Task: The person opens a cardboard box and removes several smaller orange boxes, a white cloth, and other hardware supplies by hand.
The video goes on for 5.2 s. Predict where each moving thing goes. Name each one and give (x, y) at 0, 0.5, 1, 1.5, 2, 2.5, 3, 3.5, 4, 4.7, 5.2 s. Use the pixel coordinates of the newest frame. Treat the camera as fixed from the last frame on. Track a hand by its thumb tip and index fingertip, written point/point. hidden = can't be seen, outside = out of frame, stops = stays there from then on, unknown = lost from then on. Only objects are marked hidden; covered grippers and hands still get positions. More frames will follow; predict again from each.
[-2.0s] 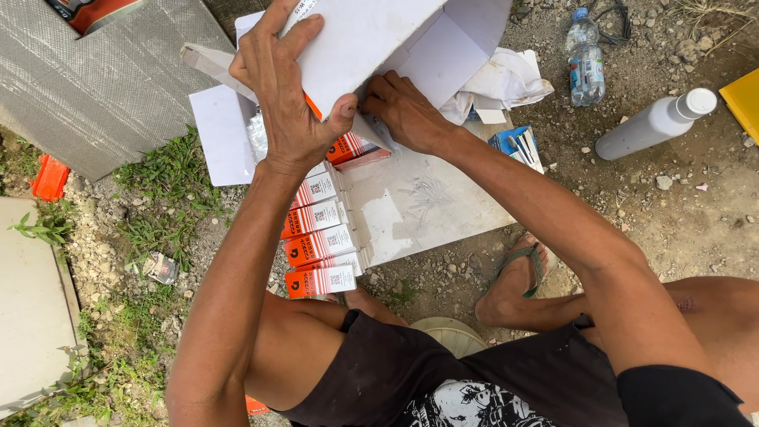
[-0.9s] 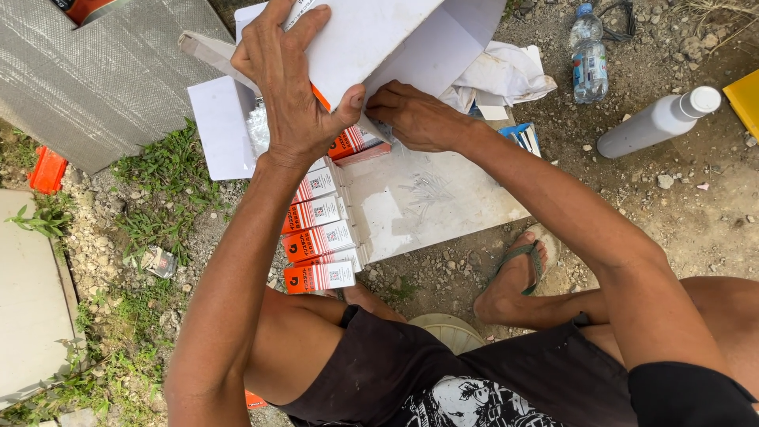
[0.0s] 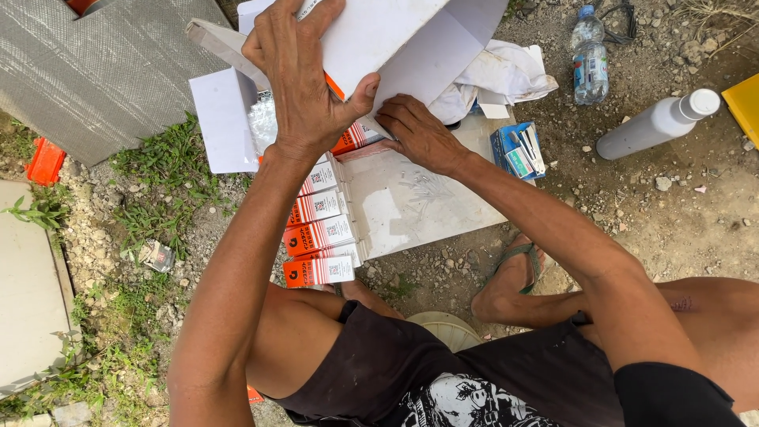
left hand: (374, 78)/(339, 2) (375, 76)/(339, 5) (378, 76)/(342, 3) (380, 78)/(340, 4) (376, 75)/(338, 7) (375, 75)/(338, 9) (375, 73)/(336, 11) (376, 70)/(337, 7) (373, 69)/(330, 3) (373, 79)/(329, 1) (366, 80)/(324, 10)
right hand: (378, 142)/(378, 117) (380, 143)/(382, 123) (379, 141)/(382, 123) (379, 141)/(383, 125) (385, 144)/(386, 128) (385, 143)/(386, 129) (404, 145)/(399, 146) (409, 177)/(393, 167) (402, 170)/(399, 130) (409, 150)/(402, 141) (417, 169)/(401, 142)

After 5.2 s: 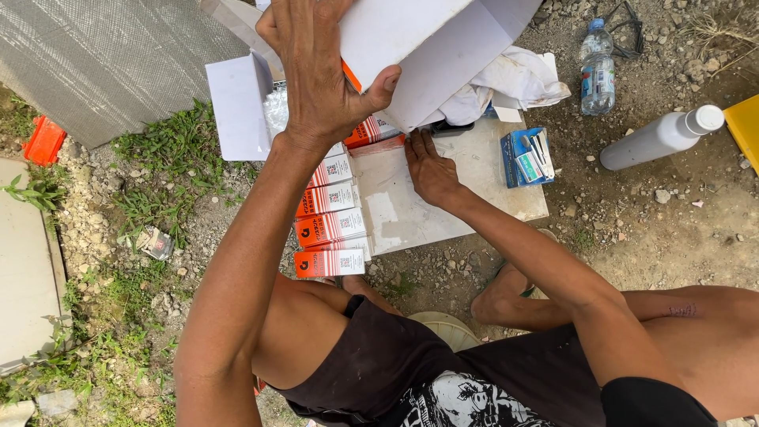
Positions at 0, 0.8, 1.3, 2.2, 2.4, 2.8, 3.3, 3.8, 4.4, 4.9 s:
large white and orange cardboard box: (409, 43) (398, 40) (387, 35) (589, 36) (560, 29) (588, 46) outside (509, 18) (477, 37) (435, 31)
left hand: (397, 69)/outside (384, 68)/outside (315, 81)/outside outside outside outside outside outside (427, 51)/outside (393, 95)/outside
right hand: (424, 168)/(409, 140) (441, 182)/(418, 164) (503, 76)/(495, 21) outside outside outside outside (521, 56)/(519, 49) (452, 104)/(451, 105) (432, 125)/(426, 121)

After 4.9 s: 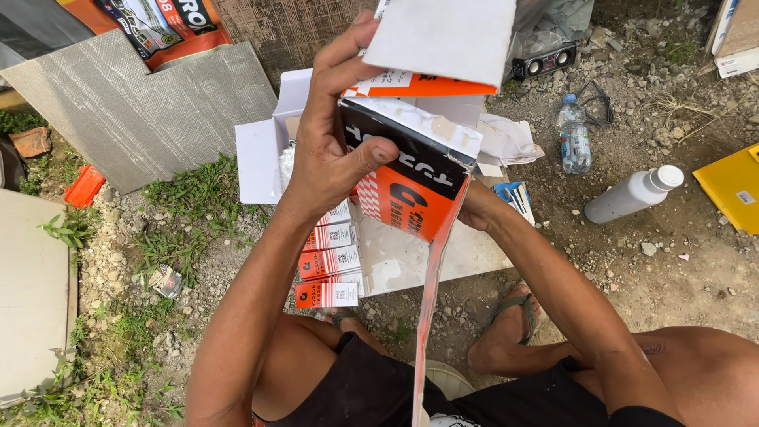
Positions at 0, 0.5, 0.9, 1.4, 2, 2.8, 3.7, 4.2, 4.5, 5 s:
large white and orange cardboard box: (425, 107) (412, 105) (411, 92) (441, 97) (450, 88) (407, 98) stops
small metal and white stapler: (523, 202) (523, 202) (523, 202) (523, 202) (523, 202) (523, 202) (523, 202) (532, 199) (534, 175) (457, 212)
left hand: (386, 149)/(380, 62) (411, 160)/(379, 104) (421, 151)/(379, 98) (458, 185)/(441, 145) (461, 169)/(450, 137) (416, 151)/(422, 148) (436, 170)/(456, 151) (439, 169)/(449, 152) (439, 170)/(439, 160) (442, 166)/(437, 156)
right hand: (428, 178)/(424, 175) (441, 162)/(447, 128) (541, 155)/(472, 105) (487, 144)/(492, 135) (477, 124)/(492, 122) (434, 155)/(437, 144) (520, 197)/(540, 184) (517, 202)/(533, 190) (533, 188)/(539, 168) (455, 229)/(439, 203)

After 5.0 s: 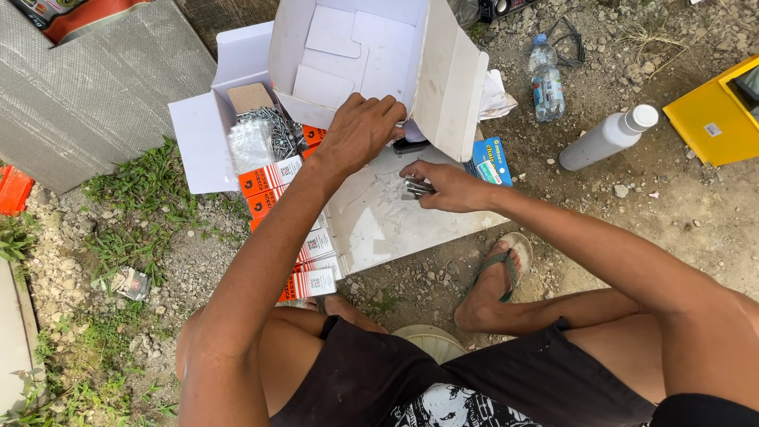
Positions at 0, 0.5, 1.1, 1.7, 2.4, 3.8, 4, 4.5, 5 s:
large white and orange cardboard box: (362, 57) (360, 56) (360, 56) (417, 67) (424, 56) (417, 63) (412, 61) (394, 57) (408, 60)
small metal and white stapler: (420, 187) (406, 154) (402, 158) (447, 108) (456, 103) (443, 110) (453, 104) (453, 94) (453, 103)
left hand: (405, 131)/(397, 120) (393, 140)/(400, 118) (393, 131)/(396, 124) (370, 69)/(366, 70) (346, 84)/(364, 85) (344, 90)/(366, 88) (349, 99)/(370, 89) (380, 127)/(376, 80) (364, 99)/(348, 114)
right hand: (424, 198)/(405, 171) (389, 171)/(408, 124) (390, 164)/(400, 142) (420, 114)/(441, 98) (416, 102)/(441, 86) (415, 113)/(432, 88) (414, 103)/(442, 64) (416, 90)/(449, 76) (420, 105)/(434, 79)

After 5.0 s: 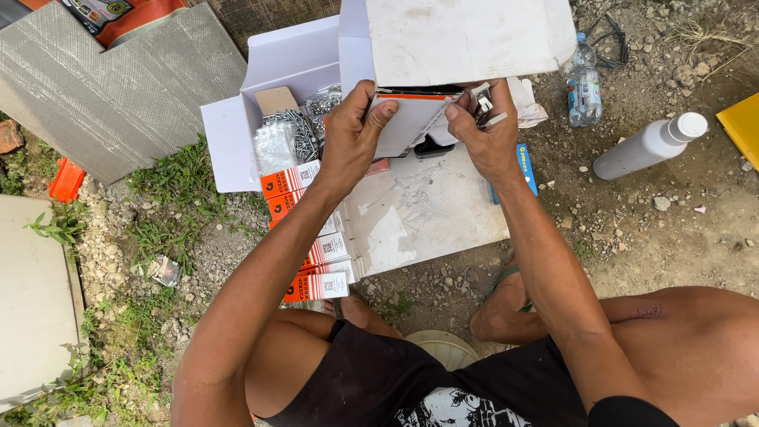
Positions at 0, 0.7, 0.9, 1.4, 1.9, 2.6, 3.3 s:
large white and orange cardboard box: (439, 62) (440, 61) (441, 62) (442, 62) (401, 58) (395, 55) (405, 56)
small metal and white stapler: (484, 106) (470, 111) (471, 114) (479, 113) (470, 92) (433, 93) (437, 85)
left hand: (391, 101)/(375, 116) (384, 100)/(376, 105) (389, 102)/(371, 110) (377, 89)/(366, 96) (329, 61)/(322, 74) (320, 62)/(318, 75) (332, 66)/(330, 75)
right hand: (449, 107)/(464, 80) (439, 109)/(447, 88) (443, 110)/(446, 91) (448, 113)/(458, 100) (438, 111)/(466, 64) (436, 111)/(436, 73) (456, 94)/(453, 77)

